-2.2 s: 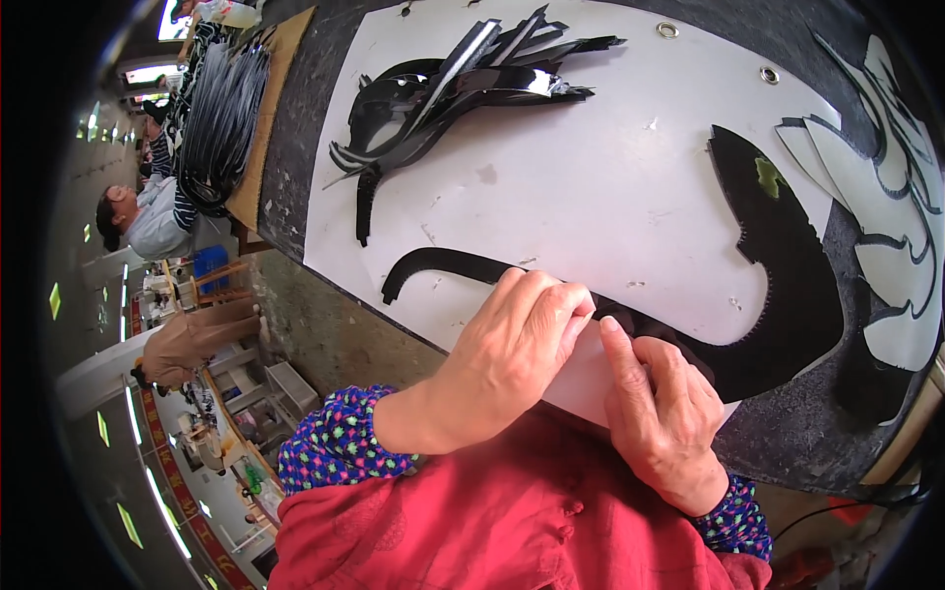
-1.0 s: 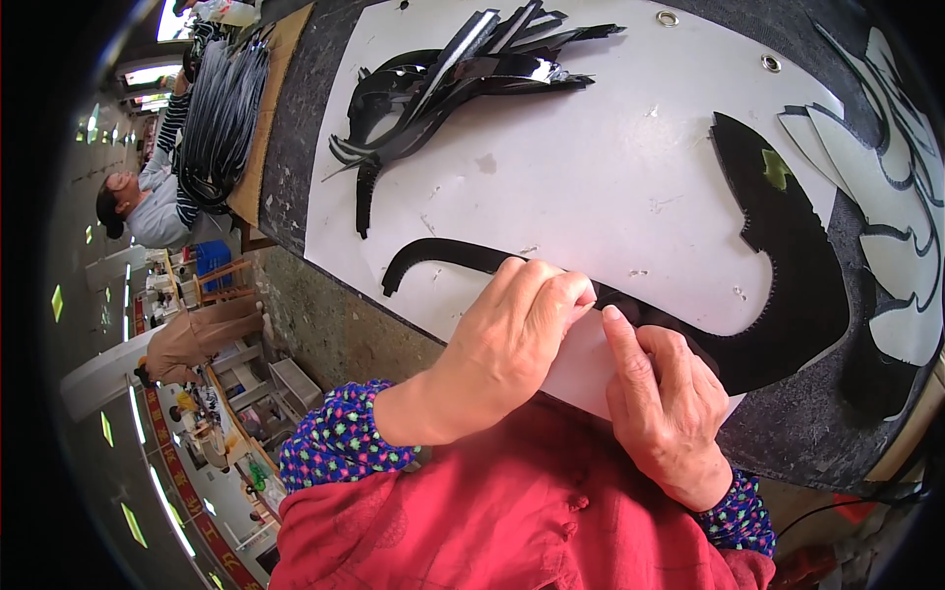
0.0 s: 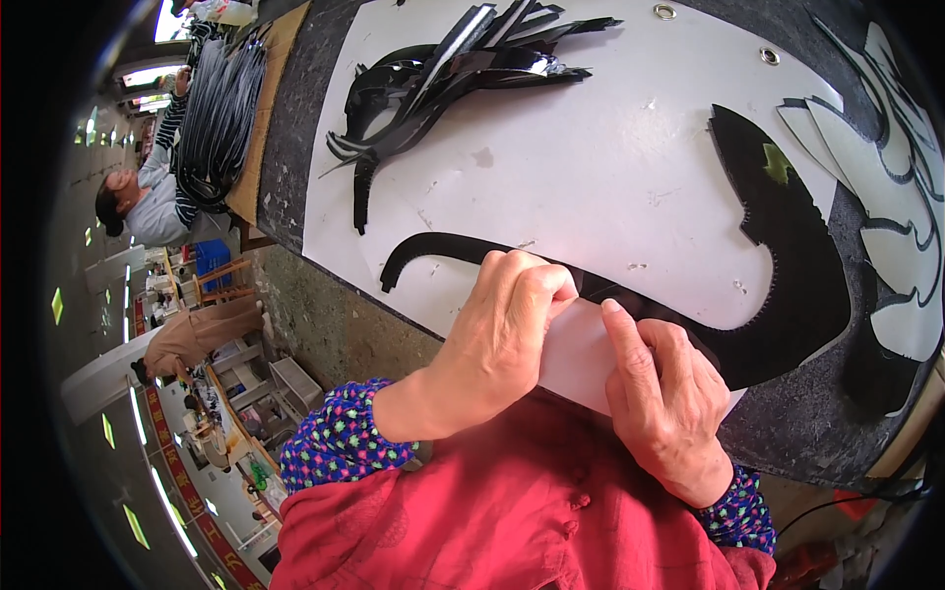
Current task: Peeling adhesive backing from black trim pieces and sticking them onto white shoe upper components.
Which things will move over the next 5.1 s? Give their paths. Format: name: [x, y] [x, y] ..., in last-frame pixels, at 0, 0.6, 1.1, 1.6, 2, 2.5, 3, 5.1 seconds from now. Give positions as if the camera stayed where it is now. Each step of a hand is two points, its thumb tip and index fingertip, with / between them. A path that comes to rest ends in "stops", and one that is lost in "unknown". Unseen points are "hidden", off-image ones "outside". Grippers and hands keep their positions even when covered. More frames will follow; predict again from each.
left hand: [549, 303]/[566, 282] [552, 327]/[591, 299] [556, 332]/[554, 336] [573, 337]/[591, 327] [580, 329]/[615, 300] [524, 311]/[550, 288] [556, 319]/[579, 290] [474, 73]/[470, 45]
right hand: [637, 356]/[615, 298] [646, 360]/[623, 304] [657, 367]/[619, 301] [677, 376]/[662, 325] [693, 364]/[681, 306] [630, 190]/[582, 105] [815, 222]/[854, 187] unknown

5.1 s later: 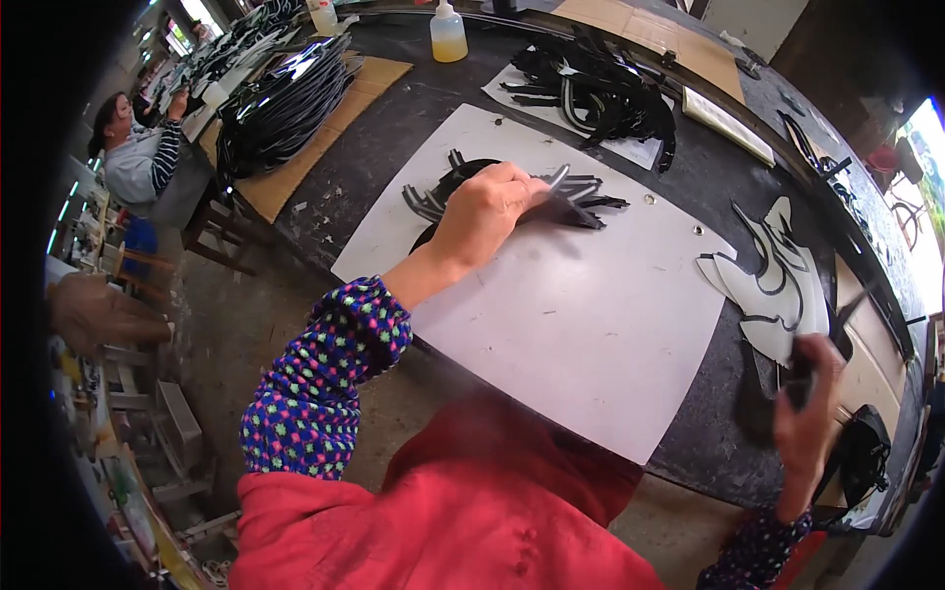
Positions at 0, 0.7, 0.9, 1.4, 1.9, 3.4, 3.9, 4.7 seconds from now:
curved black trim strip: [549, 186] [318, 44] [386, 132] [569, 372] [551, 323] hidden hidden [477, 306]
wide hooked black shoe piece: [805, 369] [719, 358] [719, 358] [653, 379] [691, 343] [678, 303] stops
left hand: [539, 202]/[547, 186] [330, 65]/[344, 62] [335, 78]/[349, 55] [532, 367]/[557, 353] [511, 326]/[538, 309] unknown
right hand: [783, 385]/[804, 341] [555, 205]/[549, 177] [568, 192]/[573, 167] [642, 384]/[665, 360] [642, 375]/[646, 362] [613, 347]/[623, 354] stops

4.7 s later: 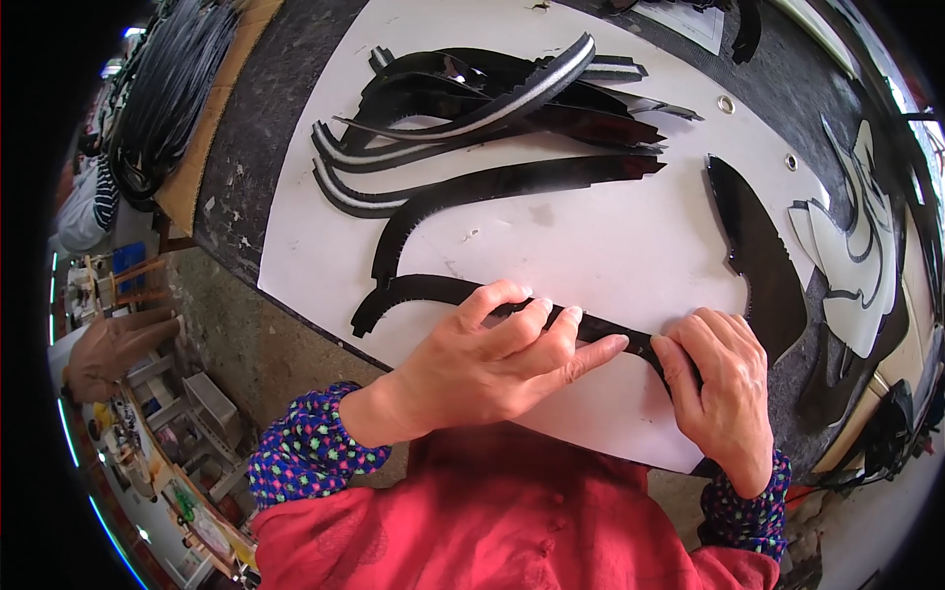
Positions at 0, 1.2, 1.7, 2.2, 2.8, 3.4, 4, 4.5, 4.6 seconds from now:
curved black trim strip: [461, 294] [478, 285] [413, 285] [474, 297] [549, 486] hidden hidden hidden hidden
wide hooked black shoe piece: [774, 302] [757, 334] [757, 334] [757, 334] [846, 443] [186, 24] hidden hidden hidden
curved black trim strip: [499, 181] [499, 181] [499, 181] [499, 181] [499, 181] [499, 181] [402, 224] [604, 156] [597, 155]
wide hooked black shoe piece: hidden hidden hidden hidden hidden hidden [860, 299] [803, 383] [793, 384]
left hand: [560, 345]/[603, 339] [532, 354]/[579, 329] [510, 349]/[538, 323] [526, 379]/[553, 371] [556, 548]/[503, 557] [169, 49]/[162, 31] [557, 186]/[558, 163] [531, 188]/[558, 161] [529, 204]/[556, 181]
right hand: [661, 342]/[676, 351] [684, 326]/[679, 266] [620, 235]/[592, 151] [771, 251]/[792, 218] [912, 380]/[912, 329] [861, 349]/[868, 339] [872, 288]/[892, 274] [730, 434]/[737, 396] [703, 456]/[724, 411]

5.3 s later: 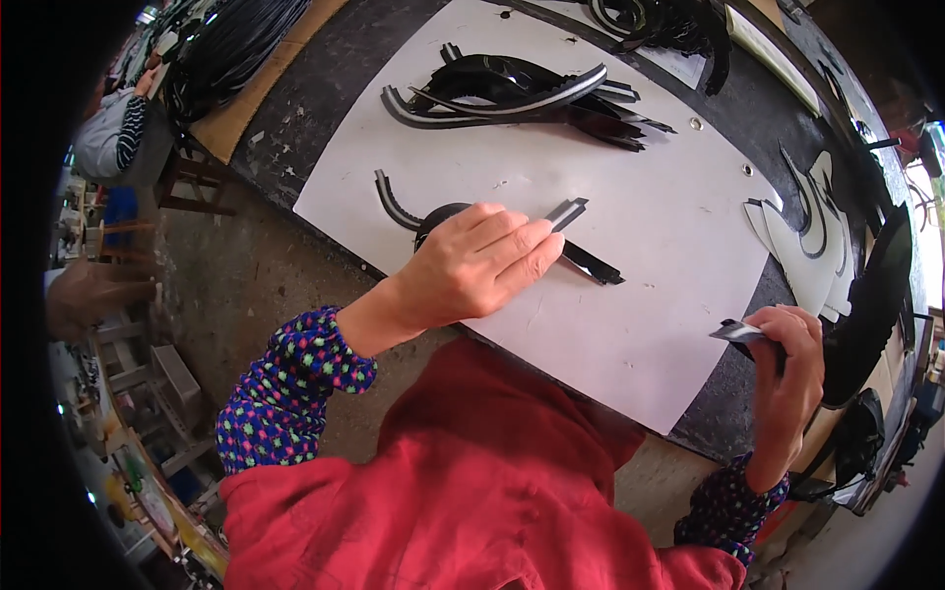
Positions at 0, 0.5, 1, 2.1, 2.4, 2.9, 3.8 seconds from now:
curved black trim strip: [579, 258] [473, 223] [474, 240] [479, 244] stops
grey-backed striped trim strip: [413, 224] [557, 235] stops
wide hooked black shoe piece: [856, 347] [736, 285] [737, 274] [738, 262] stops
left hand: [531, 251]/[555, 236] [541, 287]/[568, 269] [570, 304]/[596, 284] stops
right hand: [745, 333]/[767, 323] [649, 336]/[660, 325] [659, 318]/[666, 318] [658, 301]/[668, 307] stops

